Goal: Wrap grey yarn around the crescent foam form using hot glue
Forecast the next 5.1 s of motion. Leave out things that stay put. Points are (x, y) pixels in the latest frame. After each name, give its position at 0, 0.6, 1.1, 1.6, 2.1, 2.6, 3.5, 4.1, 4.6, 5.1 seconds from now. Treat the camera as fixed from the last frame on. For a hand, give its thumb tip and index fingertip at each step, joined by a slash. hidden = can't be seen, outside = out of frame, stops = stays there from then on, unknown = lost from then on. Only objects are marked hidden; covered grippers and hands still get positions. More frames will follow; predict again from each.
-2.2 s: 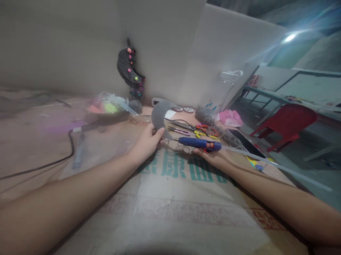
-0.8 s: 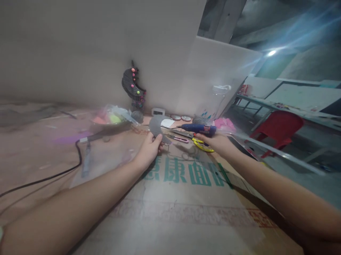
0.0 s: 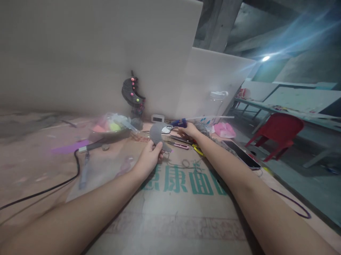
grey yarn-wrapped crescent form: (156, 132) (155, 132) (153, 133) (151, 132) (153, 132) (156, 138) (161, 145) (170, 146) (163, 138) (162, 137)
grey yarn strand: (178, 164) (178, 164) (169, 165) (173, 157) (175, 156) (176, 156) (174, 160) (179, 160) (181, 155) (181, 157)
left hand: (166, 142)/(162, 144) (167, 143)/(162, 144) (166, 142)/(161, 144) (167, 144)/(163, 143) (169, 145)/(165, 145) (172, 147)/(168, 152) (169, 151)/(163, 137) (176, 162)/(173, 154) (176, 155)/(170, 149) (175, 155)/(170, 149)
right hand: (178, 128)/(180, 126) (181, 141)/(180, 138) (168, 176)/(169, 177) (176, 150)/(174, 147) (176, 147)/(176, 151) (177, 148)/(179, 152) (175, 155)/(174, 160) (178, 152)/(176, 155) (183, 147)/(181, 153) (185, 144)/(181, 142)

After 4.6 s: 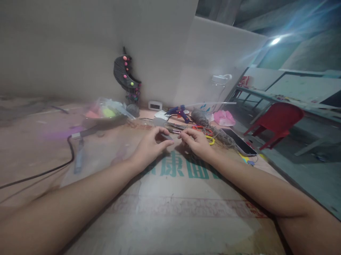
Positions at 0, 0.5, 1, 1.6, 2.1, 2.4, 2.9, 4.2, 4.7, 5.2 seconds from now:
grey yarn-wrapped crescent form: (160, 124) (159, 123) (159, 121) (160, 122) (160, 122) (161, 122) (161, 123) (161, 123) (161, 124) (170, 128)
grey yarn strand: (178, 142) (179, 143) (175, 143) (176, 144) (178, 141) (176, 143) (176, 144) (176, 143) (176, 143) (174, 149)
left hand: (174, 141)/(168, 136) (173, 141)/(168, 135) (173, 141)/(168, 135) (174, 141)/(170, 137) (172, 140)/(170, 136) (173, 142)/(169, 136) (174, 143)/(170, 138) (167, 133)/(169, 137) (168, 132)/(170, 138) (171, 138)/(171, 148)
right hand: (181, 134)/(179, 139) (183, 129)/(179, 128) (175, 139)/(177, 141) (175, 138)/(177, 141) (181, 131)/(179, 132) (176, 138)/(174, 140) (176, 139)/(178, 146) (176, 136)/(174, 141) (177, 136)/(175, 137) (174, 140)/(173, 145)

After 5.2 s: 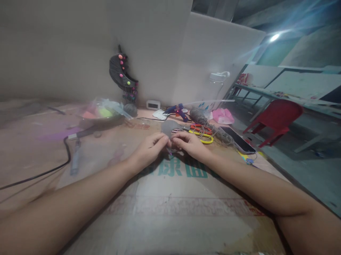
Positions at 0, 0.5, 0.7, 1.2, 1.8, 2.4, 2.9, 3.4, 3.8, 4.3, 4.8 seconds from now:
grey yarn-wrapped crescent form: (167, 127) (176, 125) (187, 122) (189, 124) (190, 128) (162, 143) (148, 125) stops
grey yarn strand: (172, 149) hidden hidden hidden hidden hidden (174, 142) (174, 147) (179, 148) stops
left hand: (168, 137)/(168, 148) (174, 144)/(175, 149) (164, 134)/(166, 143) (167, 134)/(165, 145) (171, 141)/(169, 136) (173, 141)/(174, 139) (162, 128)/(162, 139) (170, 138)/(165, 148) (166, 133)/(160, 145) stops
right hand: (171, 140)/(171, 144) (173, 138)/(177, 140) (179, 131)/(183, 135) (177, 135)/(180, 144) (173, 139)/(176, 148) (173, 142)/(170, 141) (177, 132)/(176, 136) (170, 139)/(175, 146) (183, 124)/(183, 125) (181, 115)/(183, 110) (181, 115)/(184, 110)

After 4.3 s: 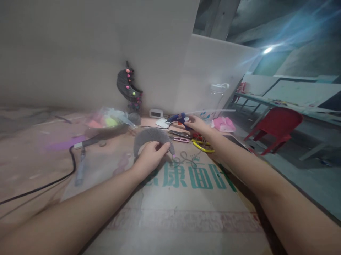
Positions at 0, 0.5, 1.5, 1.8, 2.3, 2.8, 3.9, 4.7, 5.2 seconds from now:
blue hot glue gun: (178, 118) (180, 116) (198, 145) (197, 151) (195, 152) (194, 152) (196, 152) (195, 152) (202, 133)
left hand: (170, 143)/(163, 155) (170, 143)/(164, 155) (164, 139)/(159, 150) stops
right hand: (183, 124)/(185, 119) (184, 124)/(186, 118) (192, 152)/(192, 155) (190, 156)/(190, 158) (190, 157)/(188, 156) (190, 157)/(188, 156) (190, 157)/(186, 155) (190, 156)/(187, 152) (194, 140)/(192, 142)

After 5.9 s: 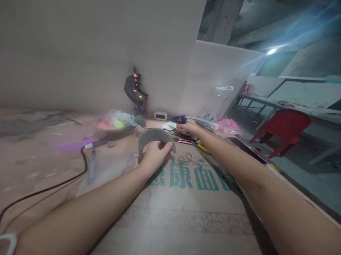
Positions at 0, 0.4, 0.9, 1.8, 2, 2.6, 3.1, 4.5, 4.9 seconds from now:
right hand: (177, 126)/(180, 127) (179, 127)/(183, 125) (187, 131)/(188, 133) (184, 149)/(183, 150) (184, 151)/(187, 150) (181, 159)/(181, 159) (179, 166)/(179, 159) (183, 155)/(182, 158) (183, 156)/(181, 159)

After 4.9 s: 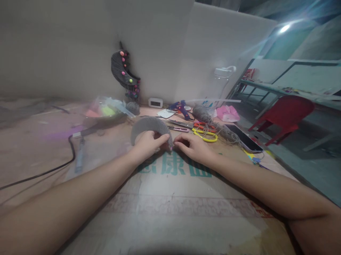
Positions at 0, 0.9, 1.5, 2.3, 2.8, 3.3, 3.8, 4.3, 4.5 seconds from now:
grey yarn-wrapped crescent form: (149, 123) (161, 120) (159, 124) (160, 124) (159, 120) (152, 118) (155, 119) (156, 120) (159, 124)
left hand: (169, 135)/(167, 145) (175, 144)/(172, 135) (177, 147)/(175, 139) (173, 140)/(173, 136) (172, 137)/(167, 140) (167, 131)/(161, 136) (170, 133)/(163, 139) (171, 135)/(165, 141) (173, 139)/(167, 144)
right hand: (176, 143)/(175, 146) (177, 136)/(180, 141) (176, 138)/(178, 144) (177, 136)/(180, 143) (174, 140)/(177, 147) (174, 142)/(174, 137) (173, 144)/(172, 145) (177, 136)/(174, 140) (176, 136)/(175, 136)

